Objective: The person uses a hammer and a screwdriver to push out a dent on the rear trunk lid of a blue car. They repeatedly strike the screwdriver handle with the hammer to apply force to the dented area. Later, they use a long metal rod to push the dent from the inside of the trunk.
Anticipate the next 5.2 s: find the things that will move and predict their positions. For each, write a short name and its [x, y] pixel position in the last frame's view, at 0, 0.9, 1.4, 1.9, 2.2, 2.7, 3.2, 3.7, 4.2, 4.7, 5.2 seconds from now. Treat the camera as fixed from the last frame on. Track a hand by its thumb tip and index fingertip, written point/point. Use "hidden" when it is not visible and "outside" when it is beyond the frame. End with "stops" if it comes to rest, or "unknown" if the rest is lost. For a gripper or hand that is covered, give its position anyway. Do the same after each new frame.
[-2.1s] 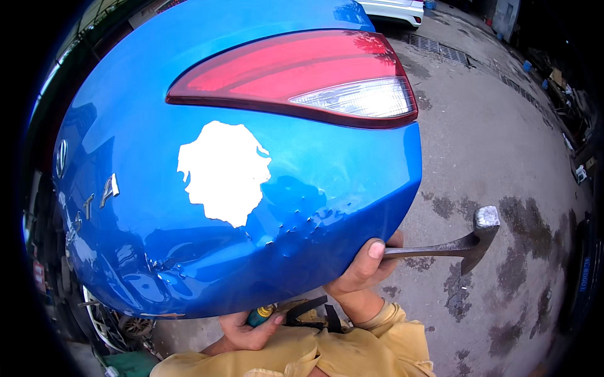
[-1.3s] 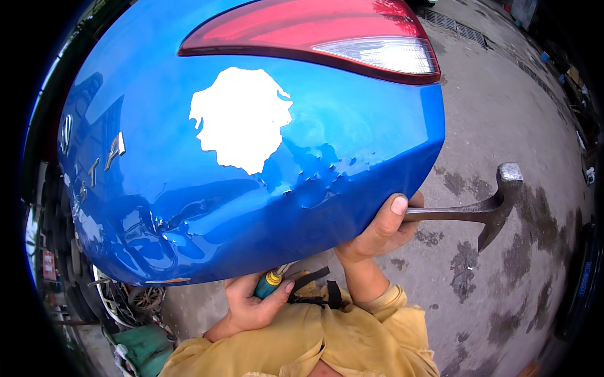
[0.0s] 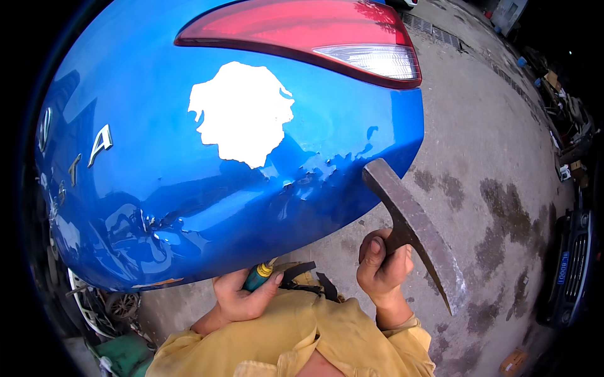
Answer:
dark steel pick hammer: [401, 231] [396, 244] [387, 200] [431, 212] [431, 168] [427, 160] [434, 171] [437, 167] [440, 165] [452, 177] [445, 169]
screwdriver with green and yellow handle: [264, 270] [251, 263] [267, 258] [301, 281] [315, 267] [321, 257] [319, 258] [309, 267] [316, 264] [317, 267] [312, 262]
blue dented trunk lid: [203, 137] [164, 136] [153, 153] [172, 143] [167, 149] [161, 144] [166, 132] [169, 158] [179, 155] [181, 155] [168, 152]
left hand: [278, 279]/[265, 256] [266, 272]/[258, 265] [281, 268]/[276, 263] [315, 288]/[311, 281] [332, 270]/[333, 266] [339, 253]/[331, 254] [336, 258]/[329, 253] [321, 266]/[319, 263] [328, 265]/[323, 266] [330, 254]/[315, 259] [333, 258]/[315, 259]
right hand: [376, 251]/[377, 247] [370, 242]/[359, 240] [344, 200]/[338, 197] [382, 219]/[372, 205] [396, 191]/[377, 186] [394, 172]/[377, 173] [399, 171]/[384, 168] [384, 185]/[380, 175] [385, 182]/[382, 174] [402, 194]/[389, 175] [392, 179]/[380, 167]

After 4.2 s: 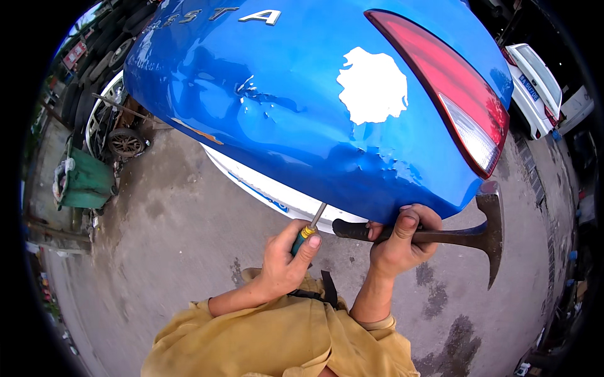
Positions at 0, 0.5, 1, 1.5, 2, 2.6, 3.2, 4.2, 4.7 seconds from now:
dark steel pick hammer: [448, 237] [450, 247] [449, 240] [455, 251] [456, 233] [452, 262] [451, 248] [449, 250] [453, 236]
blue dented trunk lid: [302, 80] [302, 81] [299, 72] [301, 76] [301, 61] [298, 76] [301, 73] [302, 72] [303, 62]
right hand: [406, 213]/[407, 210] [410, 227]/[411, 214] [412, 213]/[410, 204] [413, 226]/[413, 214] [418, 205]/[414, 198] [409, 231]/[412, 218] [414, 217]/[412, 208] [414, 220]/[413, 209] [418, 203]/[414, 197]

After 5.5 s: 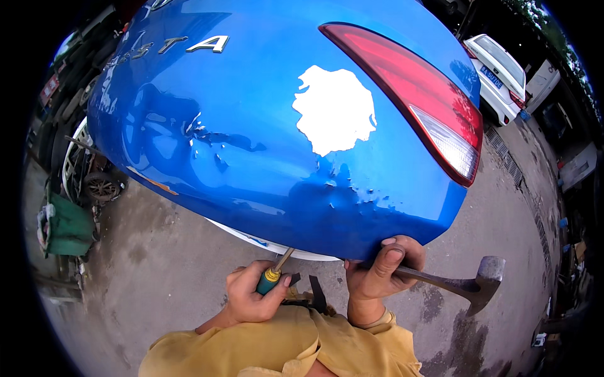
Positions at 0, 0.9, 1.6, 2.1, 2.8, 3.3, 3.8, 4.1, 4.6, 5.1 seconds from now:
dark steel pick hammer: [441, 282] [431, 274] [436, 279] [435, 269] [438, 281] [444, 265] [444, 278] [443, 260] [389, 271] [443, 313]
screwdriver with green and yellow handle: [273, 274] [275, 266] [272, 275] [263, 275] [270, 269] [268, 272] [269, 271] [269, 264] [279, 270] [278, 263]
blue dented trunk lid: [260, 108] [255, 111] [261, 112] [258, 103] [259, 104] [262, 93] [258, 100] [261, 84] [279, 91] [267, 80]
right hand: [391, 256]/[391, 243] [388, 246]/[385, 239] [395, 258]/[392, 244] [398, 240]/[394, 234] [399, 256]/[397, 243] [407, 238]/[401, 231] [402, 254]/[400, 239] [402, 255]/[401, 230] [351, 306]/[364, 294] [382, 301]/[382, 288]

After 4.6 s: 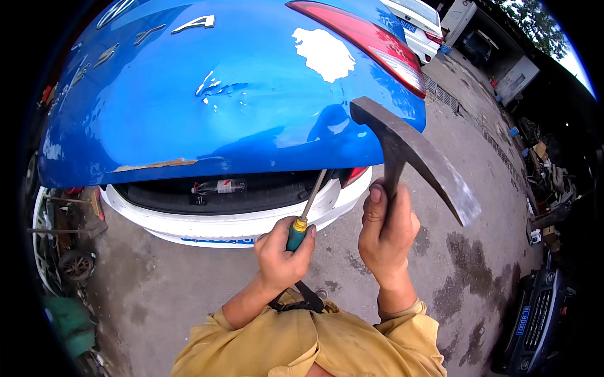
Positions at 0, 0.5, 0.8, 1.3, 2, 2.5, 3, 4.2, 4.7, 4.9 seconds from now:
dark steel pick hammer: [394, 165] [444, 176] [412, 157] [413, 156] [426, 152] [429, 154] [426, 151] [426, 150] [425, 154] [432, 161]
screwdriver with green and yellow handle: [300, 225] [296, 220] [294, 231] [310, 234] [305, 235] [306, 230] [312, 228] [317, 224] [307, 233] [309, 237]
blue dented trunk lid: [250, 75] [240, 68] [238, 89] [244, 101] [248, 90] [247, 84] [246, 86] [245, 76] [247, 86] [245, 89]
left hand: [313, 228]/[300, 219] [308, 224]/[296, 217] [308, 238]/[299, 238] [324, 231]/[318, 238] [319, 230]/[310, 234] [316, 225]/[306, 225] [326, 226]/[318, 230] [331, 223]/[325, 228] [323, 230]/[316, 237] [322, 231]/[316, 239]
right hand: [384, 199]/[384, 194] [402, 185]/[395, 183] [389, 170]/[380, 173] [388, 152]/[384, 155] [401, 141]/[395, 144] [406, 144]/[395, 146] [401, 141]/[392, 146] [398, 144]/[391, 145] [397, 148]/[390, 147] [413, 155]/[401, 151]

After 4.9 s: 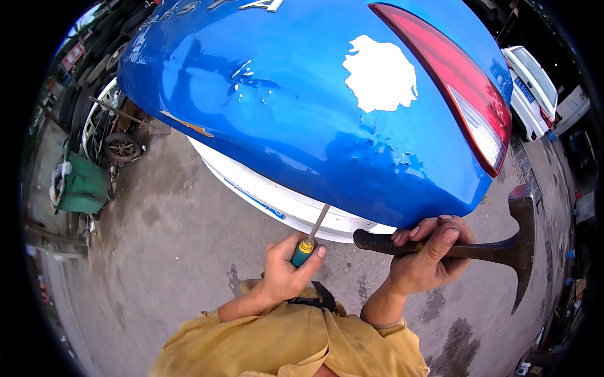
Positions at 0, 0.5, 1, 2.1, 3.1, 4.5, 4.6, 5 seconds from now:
dark steel pick hammer: [469, 252] [470, 246] [468, 247] [482, 255] [474, 245] [472, 270] [476, 262] [476, 256]
screwdriver with green and yellow handle: [307, 246] [310, 242] [311, 241] [312, 242] [302, 232] [294, 238] [295, 234] [293, 231]
left hand: [321, 248]/[312, 251] [324, 246]/[314, 244] [326, 246]/[317, 243] [328, 248]/[319, 247] [317, 241]/[305, 240] [308, 238]/[299, 230] [308, 239]/[297, 233] [306, 239]/[296, 235]
right hand: [452, 232]/[445, 219] [452, 220]/[446, 212] [456, 220]/[446, 212] [456, 220]/[450, 211] [455, 210]/[445, 204] [455, 231]/[446, 220] [459, 222]/[449, 214] [461, 214]/[452, 208]

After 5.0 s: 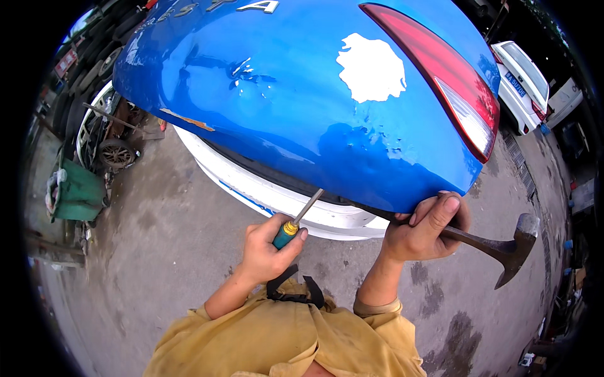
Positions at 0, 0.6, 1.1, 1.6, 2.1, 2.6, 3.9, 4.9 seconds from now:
dark steel pick hammer: [472, 240] [464, 233] [473, 247] [469, 223] [482, 219] [406, 166] [345, 244] [435, 288]
screwdriver with green and yellow handle: [291, 227] [294, 229] [309, 241] [311, 233] [312, 229] [321, 222] [309, 215] [324, 215]
blue dented trunk lid: [297, 64] [296, 68] [297, 73] [298, 60] [296, 44] [305, 44] [276, 94] [287, 71]
left hand: [304, 234]/[294, 231] [309, 236]/[298, 235] [322, 242]/[311, 239] [324, 239]/[317, 240] [327, 234]/[317, 232] [333, 232]/[325, 227] [329, 219]/[324, 219] [325, 194]/[339, 207]
right hand: [454, 201]/[445, 195] [445, 199]/[437, 196] [450, 210]/[441, 204] [453, 187]/[444, 184] [462, 188]/[452, 182] [402, 214]/[425, 191] [345, 247]/[343, 244] [417, 286]/[438, 268]

